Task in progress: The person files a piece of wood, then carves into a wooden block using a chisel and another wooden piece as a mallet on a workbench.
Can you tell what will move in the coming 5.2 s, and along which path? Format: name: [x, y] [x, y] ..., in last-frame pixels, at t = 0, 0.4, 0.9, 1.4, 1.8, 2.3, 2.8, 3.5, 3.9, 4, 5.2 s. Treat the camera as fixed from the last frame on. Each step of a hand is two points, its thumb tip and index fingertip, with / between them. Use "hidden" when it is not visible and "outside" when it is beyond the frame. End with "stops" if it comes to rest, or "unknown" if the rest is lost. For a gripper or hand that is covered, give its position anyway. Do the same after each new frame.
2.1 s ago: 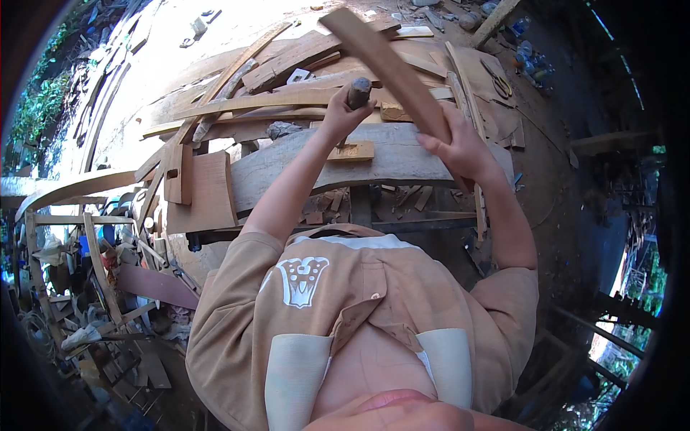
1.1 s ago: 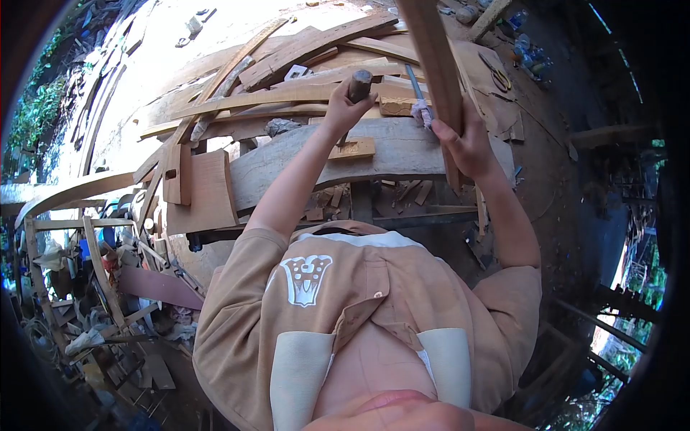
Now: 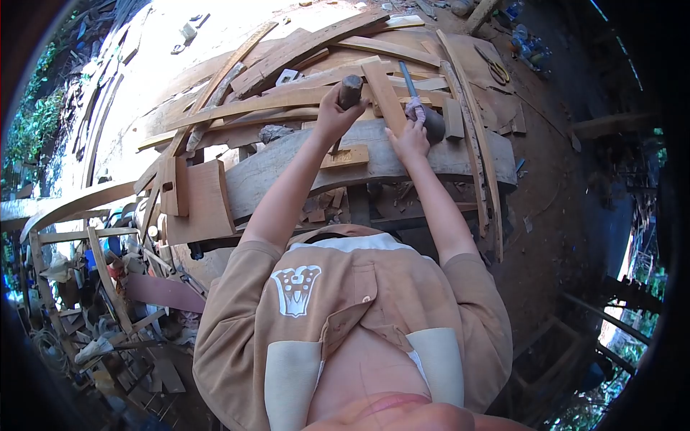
chisel with dark handle: [345, 106] [341, 110] [337, 108] [365, 112] [388, 128] [370, 130] [362, 122] [361, 115] [368, 114] [371, 114] [335, 105]
small wooden block with mortise: [345, 157] [345, 157] [345, 157] [345, 157] [347, 153] [348, 152] [347, 149] hidden hidden hidden [347, 144]
left hand: [367, 103]/[360, 94] [359, 121]/[351, 105] [341, 171]/[330, 147] [340, 170]/[331, 147] [342, 166]/[333, 144] stops
right hand: [386, 130]/[409, 120] [341, 90]/[338, 75] [336, 60]/[331, 77] [395, 70]/[382, 81] [440, 103]/[422, 96] [365, 116]/[381, 105] [368, 112]/[370, 96] [369, 99]/[374, 87] [384, 94]/[388, 85] [392, 93]/[394, 87] [318, 107]/[339, 79]

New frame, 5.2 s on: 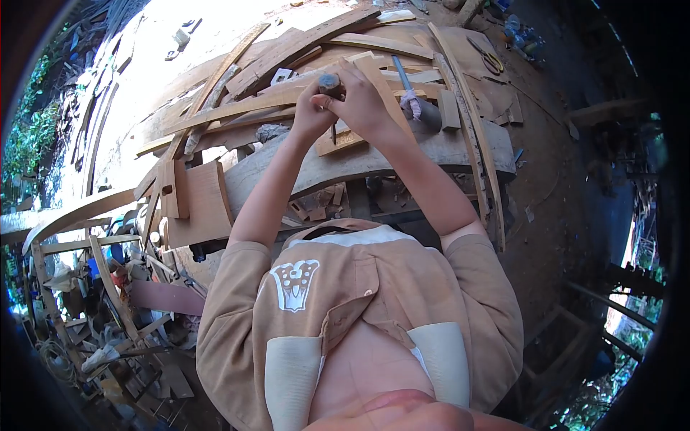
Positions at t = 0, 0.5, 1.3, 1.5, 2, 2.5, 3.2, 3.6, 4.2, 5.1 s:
chisel with dark handle: [330, 99] [325, 104] [313, 114] [313, 122] [307, 118] [308, 115] [301, 114] [303, 114] [302, 116] hidden
flat wooden plank mallet: [388, 103] [386, 104] [326, 49] [334, 105] [341, 78] [306, 34] [295, 27] [330, 49] [359, 38] [275, 80]
left hand: [350, 105]/[341, 86] [340, 99]/[331, 95] [329, 104]/[321, 108] [327, 106]/[320, 110] [322, 108]/[313, 107] [321, 106]/[312, 105] [310, 103]/[299, 100] [310, 105]/[300, 101] [309, 104]/[299, 102] [306, 102]/[293, 89]
right hand: [313, 101]/[332, 73] [393, 148]/[416, 131] [415, 126]/[411, 73] [409, 146]/[406, 104] [414, 140]/[415, 98] [400, 134]/[398, 86] [390, 130]/[393, 79] [398, 130]/[407, 92] [401, 130]/[411, 84] [382, 145]/[380, 101]

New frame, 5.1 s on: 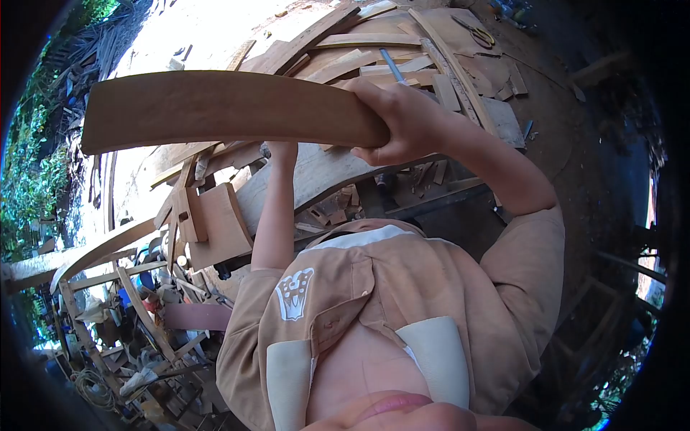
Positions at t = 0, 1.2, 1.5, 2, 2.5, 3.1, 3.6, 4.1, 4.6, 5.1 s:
chisel with dark handle: hidden [280, 130] [282, 128] [304, 106] [326, 95] [331, 98] [329, 90] [324, 89] [323, 85] [321, 82]
flat wooden plank mallet: [248, 107] [385, 106] [385, 106] [385, 107] [384, 107] [388, 98] [380, 71] [414, 47] [368, 67] [402, 64]
left hand: [295, 114]/[281, 104] [244, 128]/[256, 129] [260, 116]/[260, 114] [310, 98]/[299, 91] [337, 90]/[330, 80] [345, 96]/[341, 89] [343, 87]/[339, 82] [335, 78]/[330, 73] [333, 71]/[327, 68] [328, 62]/[323, 63]
right hand: [364, 147]/[356, 103] [401, 150]/[418, 135] [401, 150]/[418, 135] [401, 150]/[418, 136] [400, 149]/[418, 135] [405, 141]/[417, 128] [423, 133]/[427, 101] [412, 107]/[418, 76] [404, 115]/[413, 88] [414, 111]/[419, 100]

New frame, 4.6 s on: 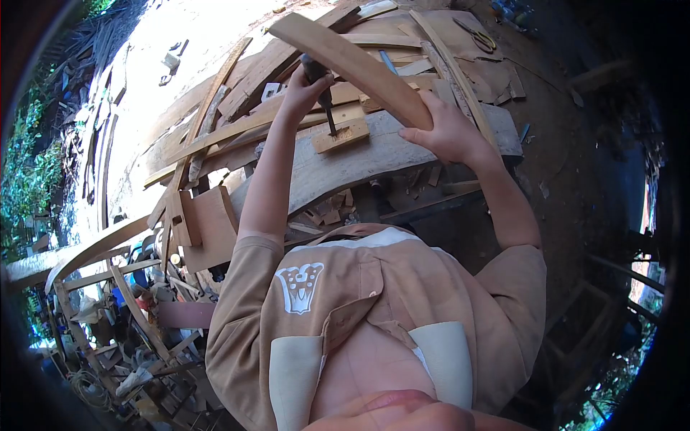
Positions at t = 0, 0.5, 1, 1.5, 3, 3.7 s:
chisel with dark handle: [321, 91] [319, 87] [312, 86] [270, 104] [280, 121] [293, 99]
flat wooden plank mallet: [369, 73] [403, 71] [383, 110] [379, 110] stops
left hand: [332, 76]/[326, 72] [327, 67]/[322, 66] [314, 63]/[311, 63] [239, 108]/[248, 107] [260, 109]/[260, 125] [272, 99]/[292, 106]
right hand: [405, 128]/[415, 98] [415, 122]/[419, 109] [396, 155]/[413, 144] [400, 149]/[418, 128] unknown

